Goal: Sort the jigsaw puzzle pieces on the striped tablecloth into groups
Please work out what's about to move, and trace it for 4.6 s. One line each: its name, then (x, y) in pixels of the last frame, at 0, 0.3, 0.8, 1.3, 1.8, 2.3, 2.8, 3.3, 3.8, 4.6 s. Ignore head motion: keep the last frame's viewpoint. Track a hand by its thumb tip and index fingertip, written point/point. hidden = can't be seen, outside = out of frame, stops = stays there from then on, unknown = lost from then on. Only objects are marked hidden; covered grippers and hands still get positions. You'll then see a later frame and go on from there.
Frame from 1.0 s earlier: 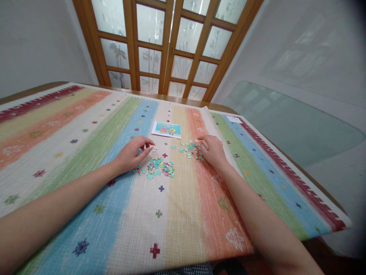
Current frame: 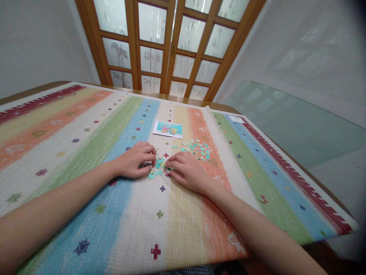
small jigsaw piece: hidden hidden hidden (159, 163) (160, 163) (196, 140) (203, 141) (203, 140) hidden hidden
left hand: (150, 167)/(153, 168) (150, 164)/(156, 164) (150, 163)/(154, 163) (154, 166)/(156, 163) (156, 165)/(156, 164) (156, 156)/(157, 157) (155, 156)/(157, 156) (155, 161)/(158, 158) (158, 176)/(157, 171) (161, 166)/(160, 166)
right hand: (167, 174)/(164, 169) (165, 170)/(161, 164) (159, 169)/(160, 167) (161, 166)/(161, 164) (160, 166)/(162, 166) (199, 139)/(198, 142) (204, 140)/(205, 141) (207, 139)/(206, 139) (186, 149)/(185, 150) (166, 167)/(166, 168)

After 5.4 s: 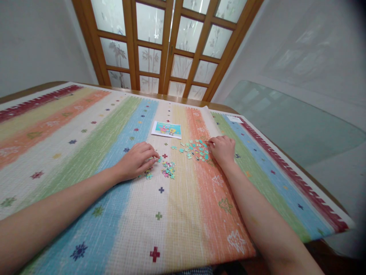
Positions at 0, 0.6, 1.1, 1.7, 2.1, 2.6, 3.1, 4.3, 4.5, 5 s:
small jigsaw piece: hidden hidden hidden hidden hidden hidden hidden (173, 177) (175, 178) (185, 156)
left hand: (156, 160)/(158, 160) (153, 154)/(155, 154) (154, 156)/(156, 155) (160, 180)/(174, 173) (150, 173)/(164, 173) (150, 170)/(158, 173) (149, 166)/(156, 168) (157, 179)/(160, 173) stops
right hand: (211, 143)/(210, 144) (211, 143)/(209, 142) (211, 143)/(209, 142) (213, 143)/(210, 142) (202, 143)/(199, 141) (174, 170)/(172, 168) (175, 170)/(172, 169) (176, 178)/(175, 177) (178, 179)/(177, 178) (191, 158)/(187, 157)

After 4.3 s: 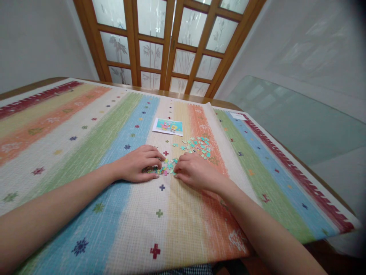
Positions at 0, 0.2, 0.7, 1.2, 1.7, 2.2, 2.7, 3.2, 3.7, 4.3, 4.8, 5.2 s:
small jigsaw piece: (174, 174) (176, 175) (187, 153) (211, 146) (211, 144) hidden hidden hidden hidden hidden hidden hidden
left hand: (157, 176)/(161, 171) (157, 176)/(161, 170) (157, 176)/(162, 171) (157, 176)/(161, 171) (156, 176)/(161, 171) (158, 175)/(162, 171) (158, 176)/(161, 171) (158, 175)/(161, 171) (157, 174)/(160, 171) (158, 180)/(155, 169) (156, 182)/(152, 166) (157, 177)/(153, 162)
right hand: (177, 175)/(176, 175) (179, 176)/(178, 175) (193, 155)/(188, 155) (213, 146)/(210, 146) (214, 143)/(211, 144) (180, 163)/(178, 162) (177, 173)/(175, 173) (175, 167)/(175, 166) (172, 170)/(169, 169) (166, 176)/(162, 172) (170, 173)/(166, 171) (169, 173)/(168, 174)

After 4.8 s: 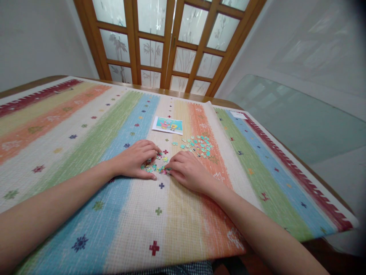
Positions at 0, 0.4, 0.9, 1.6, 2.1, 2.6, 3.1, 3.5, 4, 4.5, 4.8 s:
left hand: (156, 180)/(151, 165) (157, 176)/(153, 161) (155, 155)/(158, 151) (156, 153)/(156, 152) (153, 146)/(152, 148) (153, 145)/(149, 147) (154, 145)/(150, 147) (153, 147)/(151, 147) (151, 143)/(152, 143) (147, 153)/(148, 154) (144, 161)/(150, 158)
right hand: (169, 171)/(166, 170) (169, 172)/(167, 172) (169, 172)/(167, 172) (168, 172)/(167, 172) (168, 171)/(167, 172) (168, 171)/(167, 172) (162, 172)/(159, 161) stops

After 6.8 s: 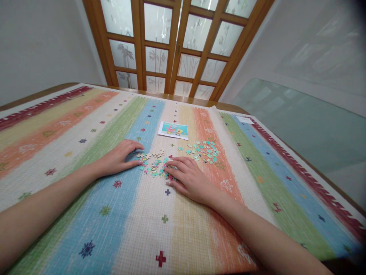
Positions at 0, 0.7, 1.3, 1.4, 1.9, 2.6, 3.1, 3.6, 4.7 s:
pile of colourful jigsaw pieces: (154, 166) (154, 166) (157, 168) (157, 168) (157, 166) (152, 165) (149, 154) stops
left hand: (141, 163)/(144, 152) (147, 161)/(149, 152) (150, 167)/(160, 156) (150, 170)/(161, 161) (150, 171)/(157, 160) (139, 158)/(142, 155) (138, 150)/(140, 145) (147, 155)/(144, 151) (149, 158)/(149, 159)
right hand: (168, 184)/(164, 171) (169, 181)/(165, 168) (162, 182)/(161, 163) (163, 181)/(162, 162) (160, 174)/(162, 162) (168, 173)/(166, 165) (168, 173)/(166, 165) unknown

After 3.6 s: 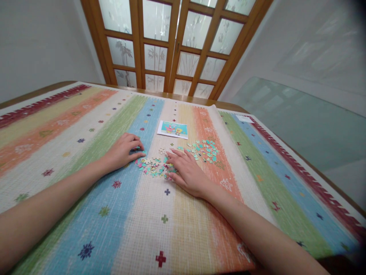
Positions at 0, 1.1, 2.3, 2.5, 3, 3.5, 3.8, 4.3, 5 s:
small jigsaw piece: hidden hidden hidden hidden hidden hidden hidden (156, 162) (196, 141)
left hand: (146, 155)/(143, 151) (148, 158)/(148, 159) (141, 161)/(143, 159) (141, 160)/(143, 158) (139, 157)/(144, 157) (143, 162)/(144, 159) (144, 157)/(145, 157) (152, 162)/(152, 163) (147, 161)/(150, 159)

